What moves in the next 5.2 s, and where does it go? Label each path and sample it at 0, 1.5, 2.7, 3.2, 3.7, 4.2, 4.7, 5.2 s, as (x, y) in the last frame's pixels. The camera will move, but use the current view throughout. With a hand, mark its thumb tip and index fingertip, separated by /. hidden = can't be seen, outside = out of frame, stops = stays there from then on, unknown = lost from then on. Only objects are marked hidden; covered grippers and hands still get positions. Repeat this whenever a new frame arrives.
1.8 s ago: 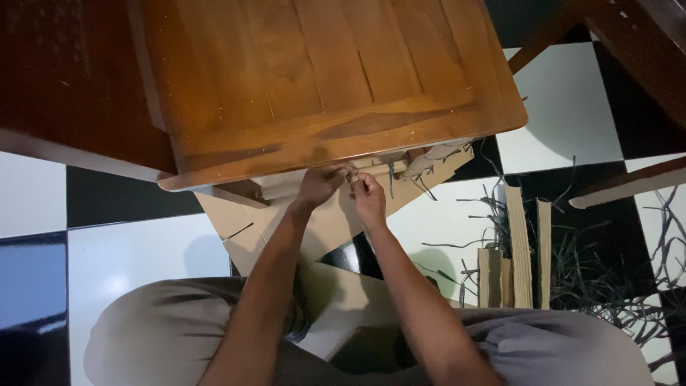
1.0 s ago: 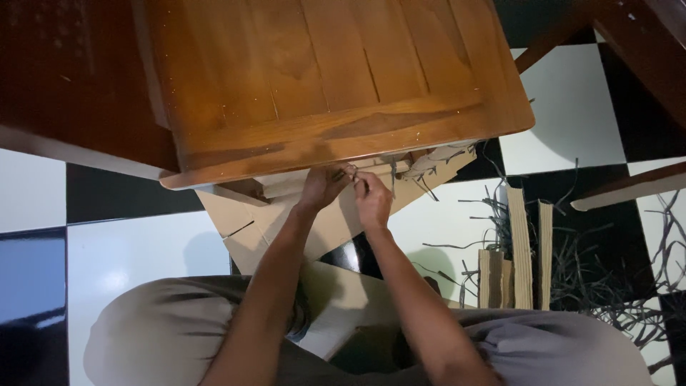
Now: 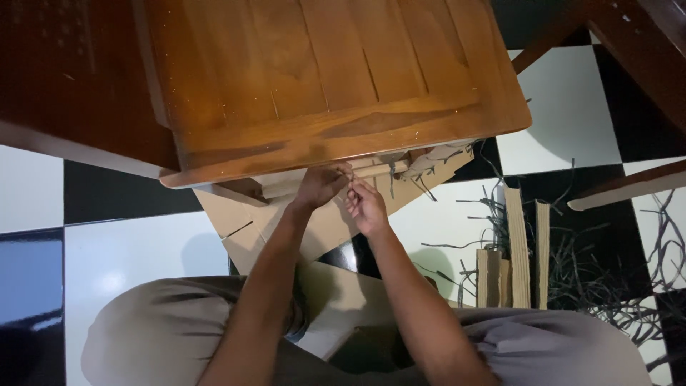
dark gray tie string: (454, 246) (454, 246) (466, 252) (466, 246) (433, 219) (402, 223) (362, 233) (343, 236)
left hand: (351, 179)/(352, 181) (350, 170)/(350, 157) (396, 260)/(397, 258) (394, 246)/(393, 248) (387, 237)/(384, 234) (384, 231)/(381, 231) (361, 243)/(359, 238) (348, 248)/(347, 248)
right hand: (354, 182)/(356, 183) (366, 227)/(366, 227) (438, 256)/(446, 242) (426, 255)/(432, 238) (401, 253)/(399, 237) (386, 254)/(380, 252) (369, 212)/(371, 209) (347, 208)/(341, 206)

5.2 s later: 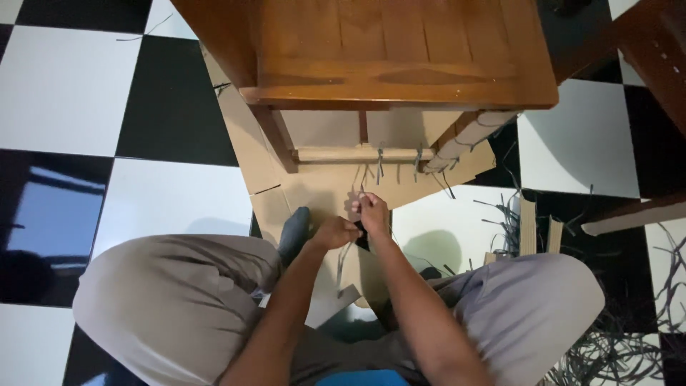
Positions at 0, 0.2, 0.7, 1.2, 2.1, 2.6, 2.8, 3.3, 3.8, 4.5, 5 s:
dark gray tie string: (357, 218) (358, 201) (350, 205) (336, 186) (340, 157) (341, 149) (340, 149) (341, 151) stops
left hand: (357, 235)/(356, 235) (342, 213)/(347, 208) (340, 161)/(342, 149) (337, 149)/(335, 159) (340, 150)/(337, 155) (339, 155)/(338, 152) (338, 155)/(339, 153) (337, 153)/(337, 152) (337, 156)/(334, 158) (342, 154)/(342, 155) (340, 155)/(342, 152)
right hand: (362, 197)/(357, 195) (364, 196)/(358, 193) (354, 187)/(352, 183) (344, 166)/(345, 163) (347, 164)/(344, 173) (348, 139)/(347, 149) (341, 138)/(345, 145) (360, 149)/(348, 160) (339, 169)/(349, 162) (344, 174)/(342, 176) (343, 173)/(335, 162)

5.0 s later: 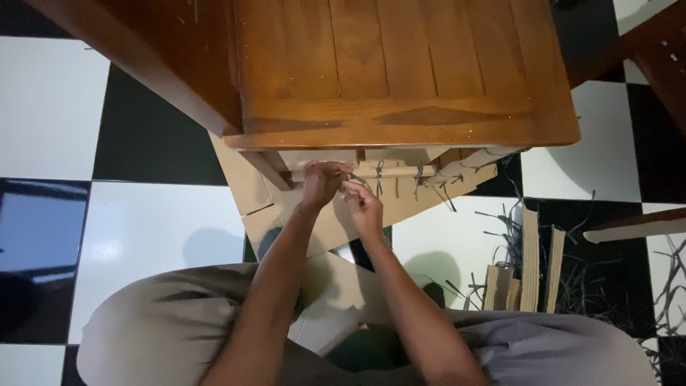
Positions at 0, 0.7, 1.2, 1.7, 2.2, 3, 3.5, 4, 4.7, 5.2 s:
left hand: (347, 175)/(349, 172) (349, 177)/(351, 174) (347, 176)/(353, 170) (345, 176)/(346, 175) (338, 160)/(341, 166) (343, 156)/(337, 169) (343, 171)/(345, 173) stops
right hand: (350, 195)/(342, 183) (358, 179)/(357, 176) (357, 182)/(354, 181) (353, 178)/(352, 182) (354, 182)/(352, 180) (350, 190)/(352, 191) (351, 184)/(349, 174) (349, 183)/(348, 181) (357, 181)/(354, 180) (352, 180)/(349, 175)

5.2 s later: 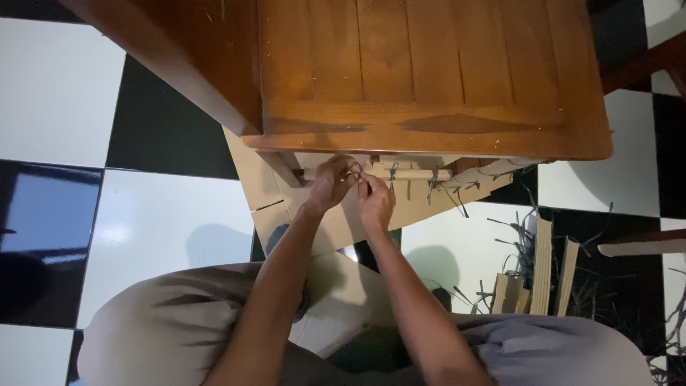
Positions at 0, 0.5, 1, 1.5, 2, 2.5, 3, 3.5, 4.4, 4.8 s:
dark gray tie string: hidden hidden hidden hidden hidden hidden hidden (475, 273) (431, 242) (411, 223)
left hand: (357, 174)/(360, 172) (354, 173)/(358, 169) (355, 173)/(357, 166) (353, 168)/(354, 165) (347, 162)/(347, 165) (362, 172)/(358, 162) (407, 220)/(413, 196) (417, 257)/(420, 254) (434, 240)/(434, 229) (410, 211)/(407, 221)
right hand: (364, 180)/(361, 175) (362, 184)/(360, 179) (360, 180)/(363, 177) (358, 183)/(359, 181) (361, 199)/(356, 200) (371, 220)/(370, 220) (407, 238)/(405, 237) (470, 274)/(470, 271) (442, 239)/(440, 229) (418, 221)/(417, 213)

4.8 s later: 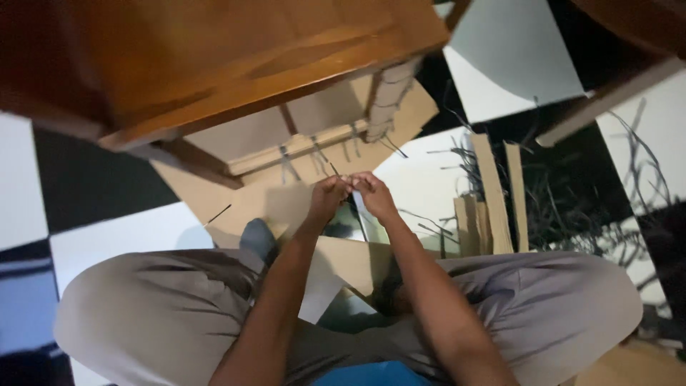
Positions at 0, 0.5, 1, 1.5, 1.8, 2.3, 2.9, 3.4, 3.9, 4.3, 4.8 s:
dark gray tie string: (349, 188) (287, 184) (279, 191) (274, 212) (281, 213) (263, 176) (244, 156) (249, 152) (259, 163) stops
left hand: (345, 178)/(347, 188) (263, 180)/(271, 182) (242, 167)/(242, 157) (260, 161)/(246, 154) (249, 155)/(243, 147) (247, 160)/(247, 156) (235, 158)/(236, 153) (248, 159)/(248, 151) (252, 154)/(256, 165) (258, 164)/(255, 155) (251, 159)/(250, 156)
right hand: (353, 183)/(351, 177) (292, 189)/(294, 191) (293, 194)/(292, 200) (267, 164)/(265, 166) (281, 169)/(275, 169) (269, 179)/(267, 181) (246, 144)/(254, 154) (244, 134)/(252, 145) (270, 167)/(269, 176) (265, 167)/(262, 165) (269, 176)/(266, 178)

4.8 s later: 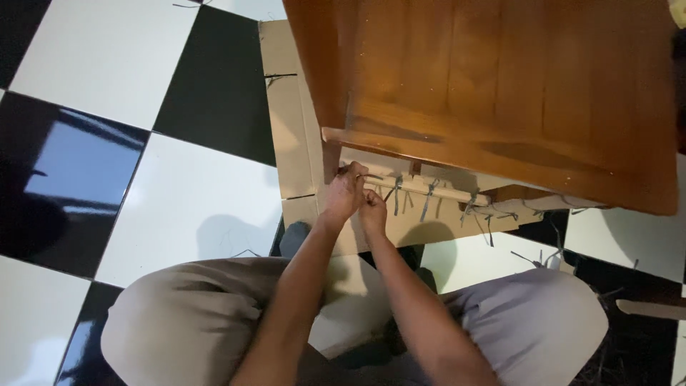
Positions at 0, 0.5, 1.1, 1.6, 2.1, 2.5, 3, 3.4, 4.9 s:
left hand: (364, 178)/(365, 174) (362, 180)/(367, 178) (360, 181)/(364, 179) (363, 176)/(366, 173) (358, 175)/(363, 171) (364, 177)/(359, 183) (360, 165)/(362, 170) (372, 175)/(368, 178) (365, 174)/(364, 176)
right hand: (359, 192)/(356, 192) (367, 201)/(362, 191) (371, 184)/(369, 184) (372, 182)/(370, 182) (364, 183)/(363, 181) (365, 184)/(364, 182) (369, 185)/(367, 182) (369, 185)/(368, 184) (370, 180)/(367, 175)

